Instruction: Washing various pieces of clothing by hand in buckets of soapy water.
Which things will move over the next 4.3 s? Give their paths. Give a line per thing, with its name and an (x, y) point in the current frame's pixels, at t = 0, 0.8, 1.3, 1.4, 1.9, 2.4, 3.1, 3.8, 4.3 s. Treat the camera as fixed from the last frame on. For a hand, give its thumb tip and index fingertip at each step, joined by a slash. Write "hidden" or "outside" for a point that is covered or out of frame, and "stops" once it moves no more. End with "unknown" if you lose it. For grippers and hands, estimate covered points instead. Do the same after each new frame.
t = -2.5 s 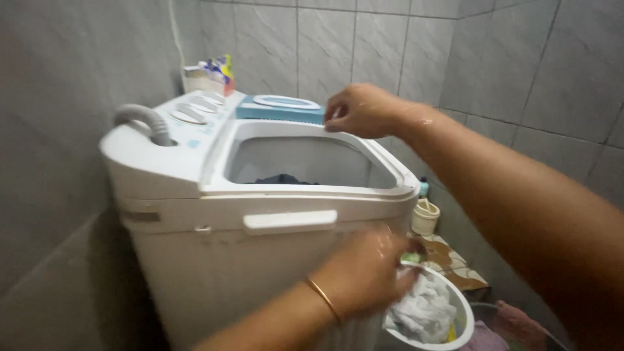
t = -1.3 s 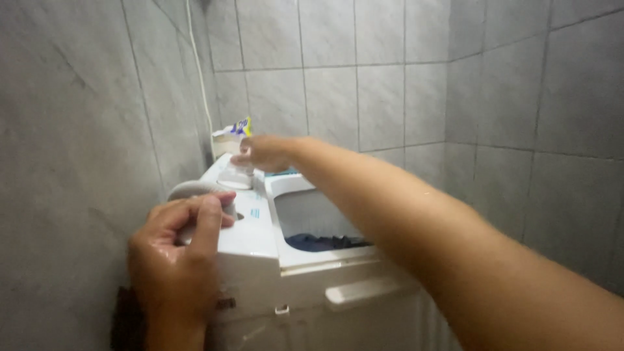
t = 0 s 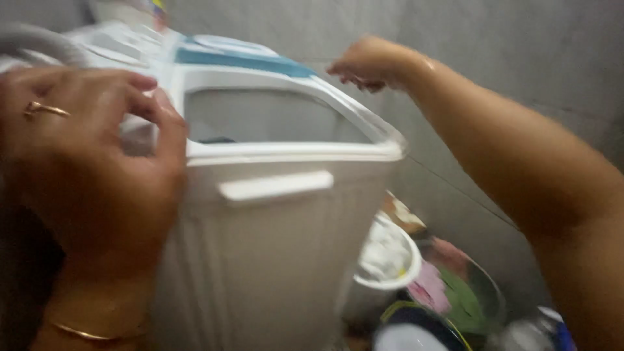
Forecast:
pink printed garment: (427, 291) (427, 291) (444, 259) (444, 262) (502, 272) (452, 342) (449, 339) outside outside
left hand: (161, 103)/(163, 111) outside/(378, 325) unknown
right hand: (328, 74)/(342, 89) (440, 315)/(439, 298) (417, 292)/(416, 281) (420, 288)/(422, 281) (492, 318)/(479, 300) outside outside (435, 300)/(435, 308) (422, 321)/(427, 319)

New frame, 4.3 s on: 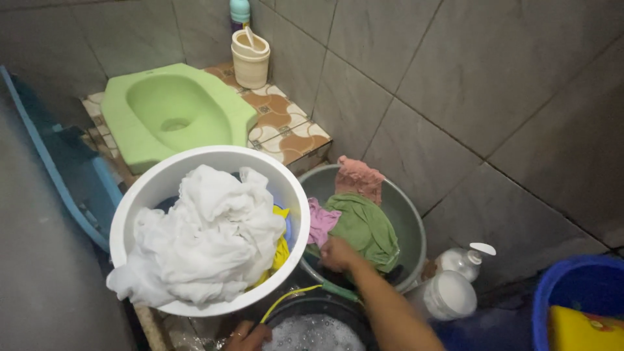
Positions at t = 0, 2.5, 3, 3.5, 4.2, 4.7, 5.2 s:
pink ruffled garment: (321, 221) (321, 221) (331, 240) (435, 297) outside outside outside
olive green garment: (363, 230) (325, 335) stops
salmon-colored garment: (358, 179) (363, 211) (362, 210) (390, 287) (358, 324) (358, 304) (354, 317)
right hand: (325, 265)/(331, 260) (338, 267)/(331, 246) (345, 261)/(348, 253) (413, 234)/(432, 238) outside outside (356, 337)/(360, 327)

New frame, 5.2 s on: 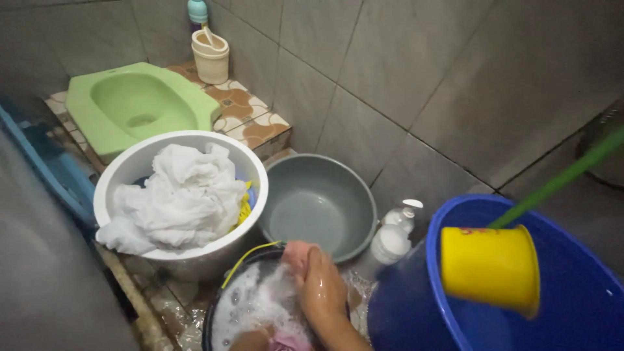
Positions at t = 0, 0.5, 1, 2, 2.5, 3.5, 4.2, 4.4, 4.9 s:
pink ruffled garment: (289, 340) (265, 338) (270, 323) (260, 298) (262, 302) (252, 280) (254, 297) (258, 283) (259, 309)
salmon-colored garment: (299, 257) (288, 324) stops
left hand: outside/(274, 339) (249, 337)/(247, 292) (249, 325)/(236, 294) (220, 329)/(207, 295) (208, 313)/(206, 287) (213, 308)/(215, 287) (220, 307)/(224, 286) (219, 306)/(226, 290) (222, 308)/(227, 291)
right hand: (302, 273)/(306, 267) (257, 331)/(260, 310) (265, 297)/(267, 280) (273, 287)/(278, 293) (265, 294)/(266, 283) (258, 256)/(257, 255) (252, 298)/(247, 291) (260, 268)/(258, 272) (252, 311)/(259, 280)

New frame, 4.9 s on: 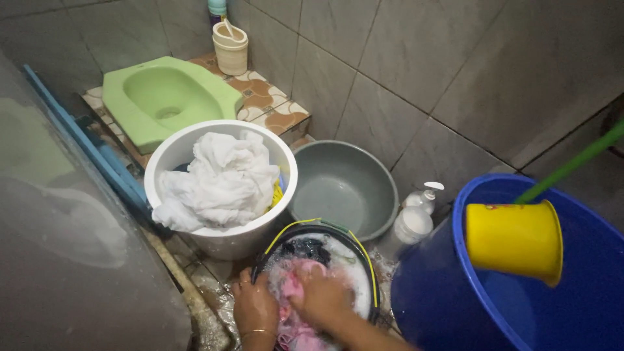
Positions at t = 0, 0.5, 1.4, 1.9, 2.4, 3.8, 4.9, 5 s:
pink ruffled garment: (297, 292) (302, 277) (343, 269) (295, 286) (308, 279) (281, 267) (290, 291) (280, 286)
left hand: (263, 291)/(266, 276) (292, 281)/(277, 256) (317, 172)/(317, 174) (304, 258)/(325, 263) (295, 254)/(313, 258) (270, 269)/(277, 268) (266, 299)/(266, 282) (268, 311)/(271, 297)
right hand: (291, 295)/(296, 266) (300, 245)/(302, 253) (418, 165)/(385, 139) (300, 263)/(302, 262) (304, 283)/(307, 288) (304, 279)/(303, 261) (292, 289)/(284, 275) (274, 296)/(270, 286)

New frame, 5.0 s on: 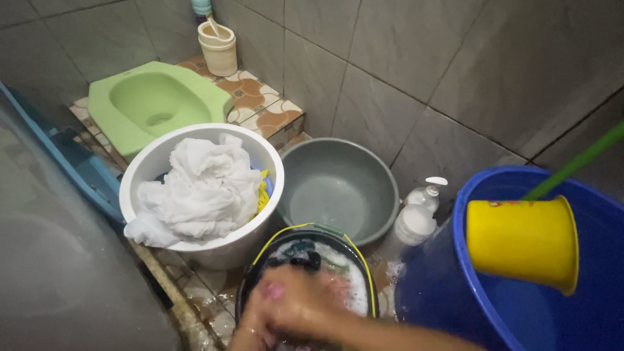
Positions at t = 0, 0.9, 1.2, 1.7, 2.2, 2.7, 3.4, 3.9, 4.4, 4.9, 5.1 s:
pink ruffled garment: (276, 292) (270, 296) (272, 296) (267, 308) (286, 279) (154, 157) (171, 182) stops
dark teal garment: (297, 257) (297, 257) (297, 257) (297, 257) (297, 257) (297, 257) (278, 307) (303, 278) (278, 265) (321, 230) (299, 267)
left hand: (269, 316)/(272, 301) (278, 277)/(292, 277) (277, 284)/(291, 286) (280, 274)/(293, 282) (291, 268)/(290, 262) (210, 172)/(171, 150) (273, 286)/(284, 291) (280, 289)/(271, 277) (288, 292)/(268, 266) (273, 257)/(267, 249) (272, 276)/(272, 259)
right hand: (267, 305)/(263, 294) (284, 257)/(288, 259) (291, 284)/(289, 268) (257, 343)/(249, 332) (288, 264)/(282, 270) (291, 249)/(289, 253) (272, 314)/(276, 299) (297, 308)/(279, 279) (290, 239)/(276, 239) (334, 187)/(342, 172) (320, 248)/(309, 232)

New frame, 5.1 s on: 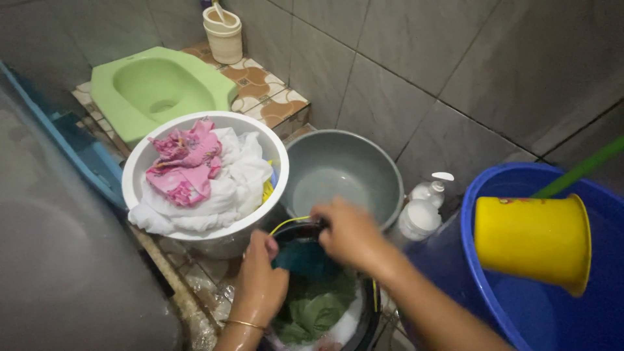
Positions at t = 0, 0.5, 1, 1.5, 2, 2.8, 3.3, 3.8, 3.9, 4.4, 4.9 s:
dark teal garment: (304, 253) (290, 280) (290, 190) (299, 260) (290, 270) (298, 265) (280, 280) (300, 288) (304, 285) (324, 276) (324, 276)
left hand: (277, 263)/(277, 248) (285, 284)/(282, 281) (280, 179)/(269, 165) (276, 254)/(267, 249) (277, 275)/(275, 279) (279, 273)/(271, 268) (266, 263)/(284, 259) (306, 346)/(290, 298) (307, 337)/(290, 291) (292, 301)/(278, 274) (285, 293)/(279, 273)
right hand: (324, 237)/(314, 221) (299, 285)/(295, 270) (304, 209)/(295, 178) (310, 244)/(313, 226) (301, 267)/(297, 255) (300, 295)/(284, 279) (261, 266)/(273, 269) (315, 304)/(299, 278) (314, 297)/(301, 273) (365, 214)/(373, 200) (384, 223)/(405, 193)

